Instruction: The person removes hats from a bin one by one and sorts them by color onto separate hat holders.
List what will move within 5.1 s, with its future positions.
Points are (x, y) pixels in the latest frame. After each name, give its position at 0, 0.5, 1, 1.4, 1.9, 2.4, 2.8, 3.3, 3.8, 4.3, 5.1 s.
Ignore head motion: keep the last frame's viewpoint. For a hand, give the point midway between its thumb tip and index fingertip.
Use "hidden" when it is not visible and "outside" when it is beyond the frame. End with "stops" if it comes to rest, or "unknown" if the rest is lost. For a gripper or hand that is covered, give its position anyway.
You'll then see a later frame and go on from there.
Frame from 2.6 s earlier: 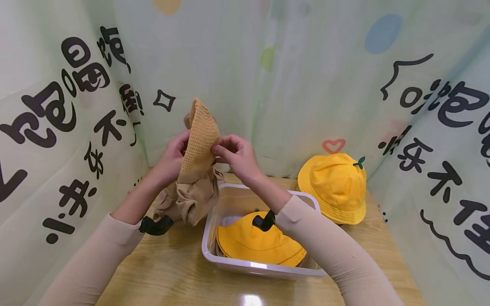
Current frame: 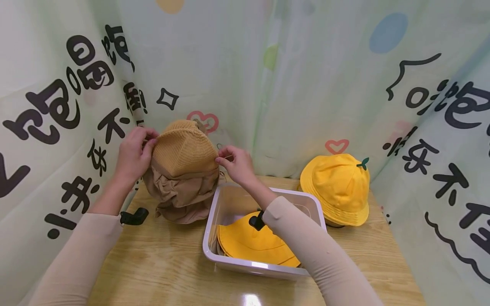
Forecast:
tan woven sun hat with fabric brim: (184, 162) (190, 165) (191, 171) (193, 168) stops
left hand: (165, 138) (172, 144) (185, 148) (209, 152) (209, 151) (210, 152) (209, 153) (208, 155) (208, 157) (212, 153) (213, 156)
right hand: (224, 158) (227, 160) (222, 160) (215, 155) (215, 154) (215, 155) (214, 157) (214, 160) (215, 162) stops

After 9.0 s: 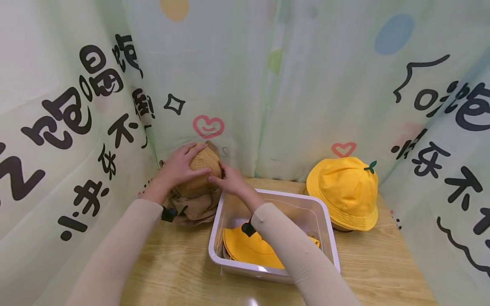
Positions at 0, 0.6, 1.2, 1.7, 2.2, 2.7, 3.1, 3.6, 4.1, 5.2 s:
yellow bucket hat with green sprout: (255, 247) (255, 247) (255, 247) (255, 247) (255, 247) (255, 247) (255, 247) (255, 247) (255, 247) (269, 242)
left hand: (215, 158) (214, 161) (215, 163) (215, 162) (224, 185) (237, 210) (239, 221) (244, 231) (246, 234) (246, 238)
right hand: (220, 168) (219, 168) (220, 169) (234, 171) (250, 184) (262, 203) (268, 208) (274, 212) (279, 213) (277, 224)

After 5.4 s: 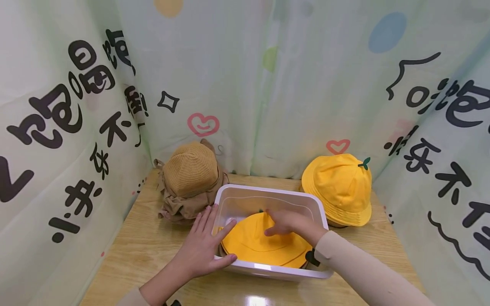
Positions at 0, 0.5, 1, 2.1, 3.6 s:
yellow bucket hat with green sprout: (266, 239) (267, 237) (269, 236) (280, 204) (355, 165)
right hand: (273, 220) (275, 219) (274, 210) (293, 184) (380, 140)

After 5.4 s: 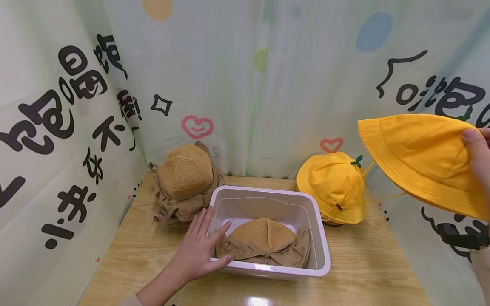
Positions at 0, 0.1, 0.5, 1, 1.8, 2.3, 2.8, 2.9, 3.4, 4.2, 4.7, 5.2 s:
yellow bucket hat with green sprout: hidden (425, 163) (396, 164) (378, 157) (348, 163) (345, 170) (343, 171) (343, 171) (339, 172) (342, 175) (341, 176) (339, 178)
left hand: (239, 237) (239, 237) (239, 237) (238, 236) (238, 236) (240, 237) (274, 209) (286, 202) (328, 163) (357, 165) (358, 170) (354, 171)

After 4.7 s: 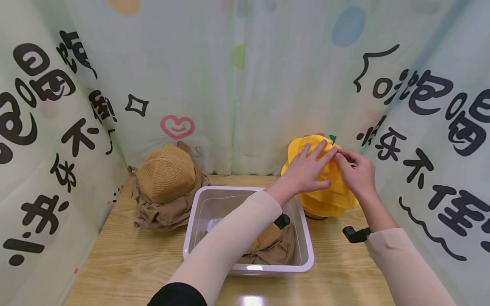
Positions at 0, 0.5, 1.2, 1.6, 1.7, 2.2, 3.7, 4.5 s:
left hand: (338, 164) (334, 166) (336, 170) (336, 172) (335, 174) (330, 175) (323, 182) (340, 180)
right hand: (341, 151) (339, 147) (341, 150) (340, 151) (340, 150) (344, 151) (329, 152) (337, 176)

